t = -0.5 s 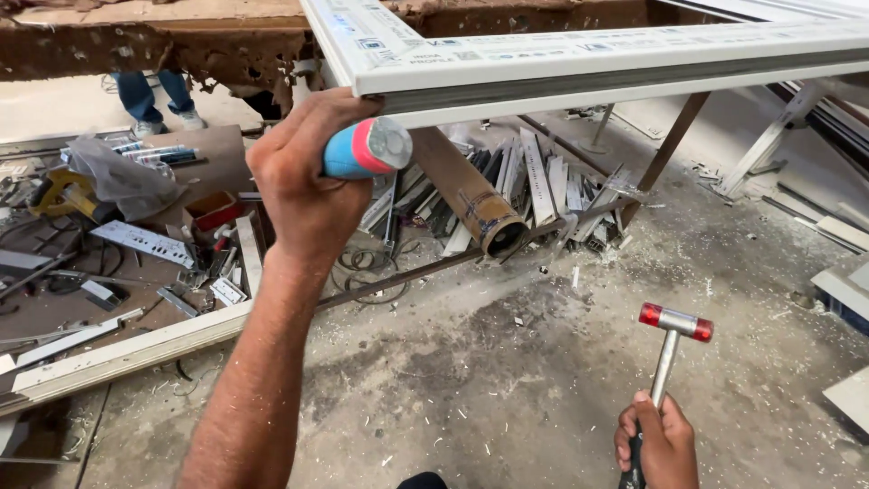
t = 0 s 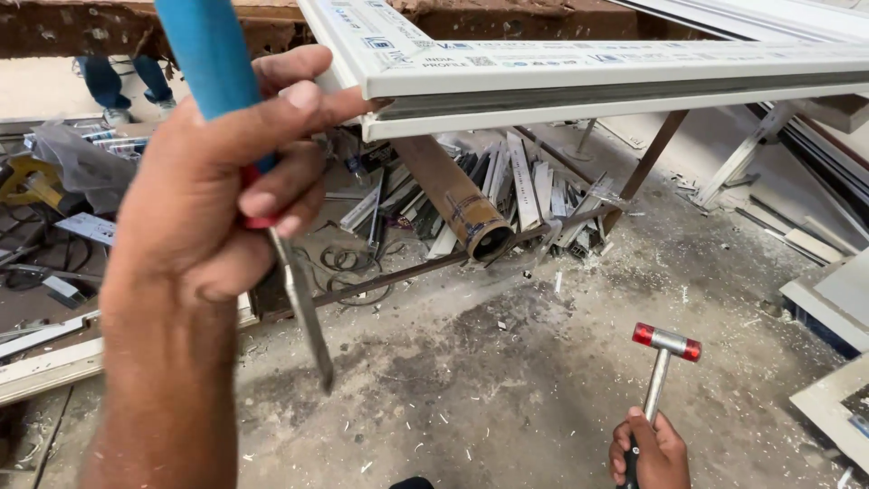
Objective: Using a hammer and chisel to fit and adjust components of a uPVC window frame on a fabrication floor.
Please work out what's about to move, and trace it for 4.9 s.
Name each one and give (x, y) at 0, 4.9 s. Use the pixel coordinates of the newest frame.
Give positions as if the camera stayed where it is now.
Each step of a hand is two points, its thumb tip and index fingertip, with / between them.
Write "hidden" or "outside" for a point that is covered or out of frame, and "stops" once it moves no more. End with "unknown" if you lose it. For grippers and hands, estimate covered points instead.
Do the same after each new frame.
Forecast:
chisel with blue and red handle: (255, 183) (616, 143)
left hand: (302, 98)/(313, 57) (681, 200)/(725, 225)

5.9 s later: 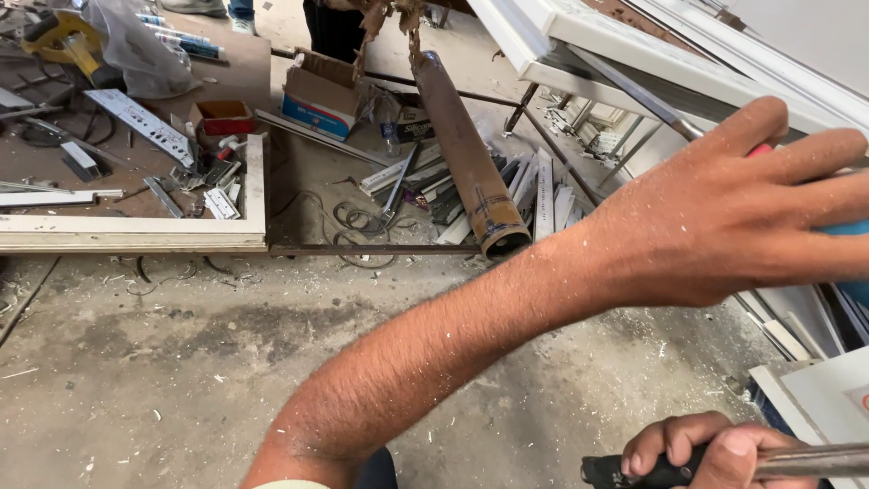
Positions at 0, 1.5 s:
chisel with blue and red handle: (740, 156) (716, 157)
left hand: (780, 217)/(864, 246) (768, 236)/(779, 252)
right hand: (745, 435)/(720, 439) (714, 424)/(688, 450)

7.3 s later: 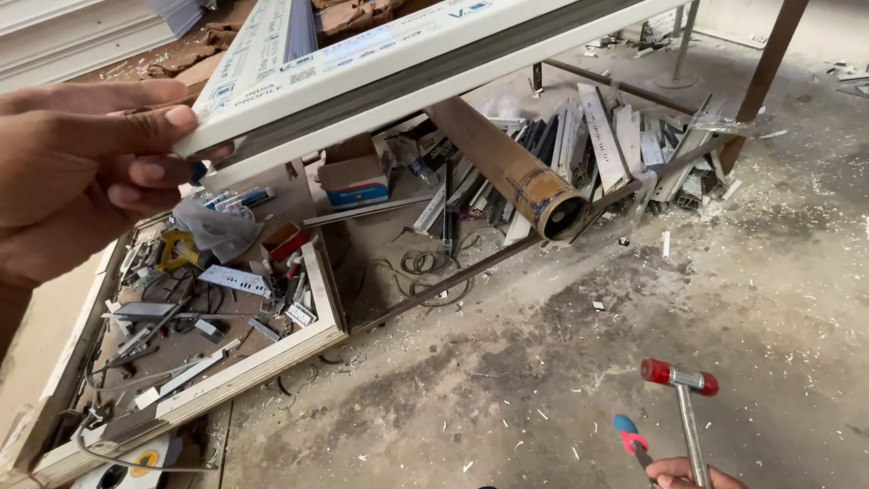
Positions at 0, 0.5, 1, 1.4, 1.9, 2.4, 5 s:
chisel with blue and red handle: hidden hidden (647, 469) (644, 484) (742, 482) hidden outside
mallet with red faces: hidden hidden (690, 444) (674, 466) outside (763, 467) outside
white uPVC window frame: (367, 61) (363, 61) (428, 44) outside outside outside outside
left hand: (183, 107)/(220, 111) (190, 114)/(184, 133) (318, 176)/(293, 69) (321, 132)/(314, 78) unknown

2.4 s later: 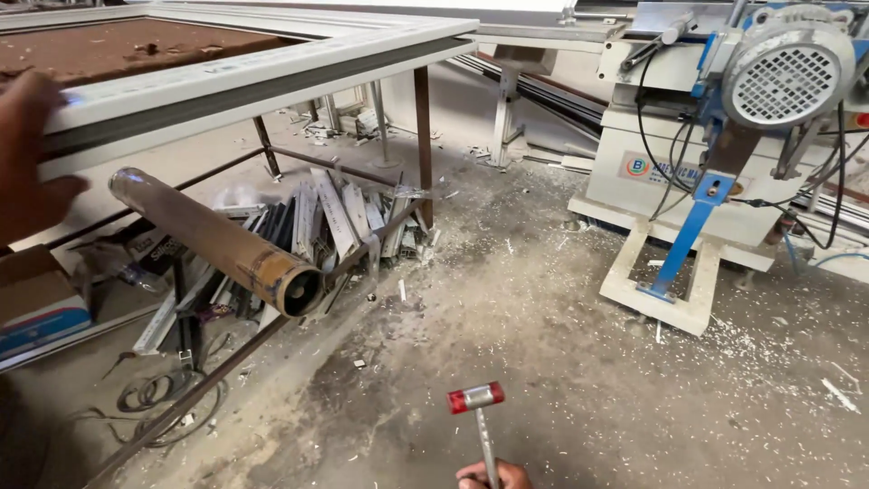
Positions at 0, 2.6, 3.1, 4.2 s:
chisel with blue and red handle: hidden (551, 321) (532, 341) (525, 340)
mallet with red faces: (486, 446) (585, 287) (543, 307) (539, 304)
white uPVC window frame: (176, 57) (240, 55) (174, 38) (174, 38)
left hand: (112, 173)/(95, 112) (386, 77)/(376, 42) (468, 58)/(475, 46) (524, 83)/(539, 79)
right hand: (469, 481)/(465, 473) (563, 293)/(557, 296) (528, 317)/(528, 322) (524, 321)/(522, 327)

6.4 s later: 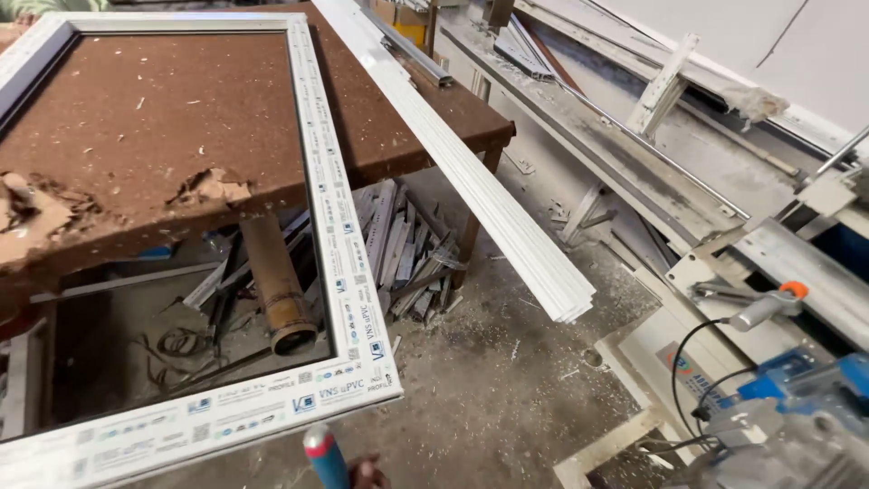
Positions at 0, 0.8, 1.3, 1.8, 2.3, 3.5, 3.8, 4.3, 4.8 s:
chisel with blue and red handle: (329, 462) (313, 454) (298, 455) (294, 433) (257, 398) (434, 296) (411, 287) (397, 290) (398, 293)
mallet with red faces: hidden outside (603, 316) (620, 290) (626, 179) (530, 238) (527, 251) (515, 259) (507, 241)
white uPVC window frame: (170, 204) (148, 279) (157, 245) (121, 217) (171, 240) (313, 190) stops
bundle of long white uPVC strips: (428, 129) (428, 129) (453, 147) (449, 129) (524, 127) stops
left hand: (361, 460)/(366, 454) (320, 411)/(321, 393) (320, 410)/(323, 416) (308, 396)/(310, 408) (284, 374)/(252, 395) (439, 286)/(429, 274) (430, 277)/(418, 257) (413, 277)/(402, 257) (413, 282)/(403, 263)
right hand: (550, 454)/(537, 469) outside (575, 309)/(588, 297) (583, 285)/(590, 277) (598, 211)/(606, 194) (532, 248)/(520, 252) (530, 258)/(515, 266) (515, 268)/(502, 274) (502, 256)/(494, 259)

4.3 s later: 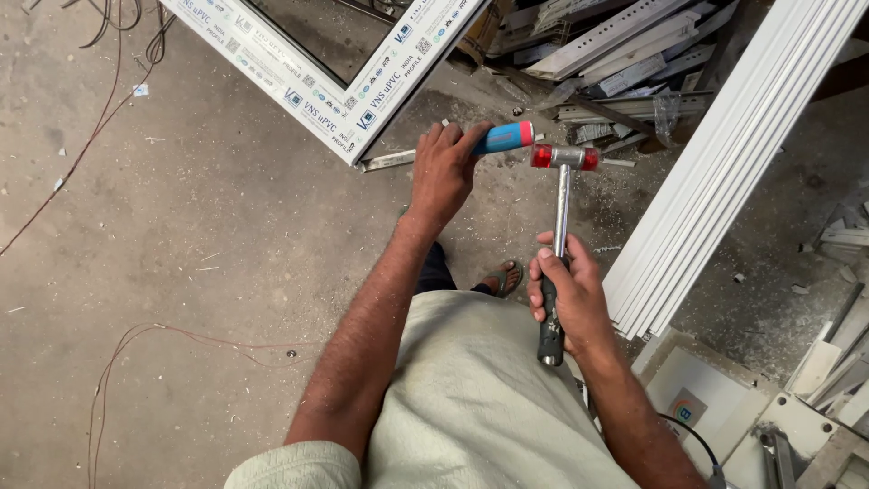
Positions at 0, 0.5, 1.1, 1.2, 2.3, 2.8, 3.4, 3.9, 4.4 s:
chisel with blue and red handle: (452, 148) (454, 150) (449, 146) (422, 147) (449, 141) (444, 140) (402, 148) (443, 140) (448, 135)
mallet with red faces: (558, 244) (590, 218) (601, 220) (539, 225) (555, 211) (602, 201) (560, 197) (578, 213) (547, 206)
left hand: (479, 150)/(488, 123) (479, 153)/(488, 127) (472, 149)/(479, 121) (449, 151)/(455, 124) (477, 146)/(489, 114) (473, 144)/(483, 115) (433, 149)/(439, 118) (470, 148)/(481, 116) (471, 145)/(482, 114)
right hand: (540, 251)/(536, 239) (560, 227)/(560, 217) (557, 223)/(560, 215) (534, 235)/(536, 223) (535, 224)/(543, 209) (558, 214)/(563, 210) (530, 215)/(536, 211) (551, 218)/(559, 214) (525, 222)/(533, 217)

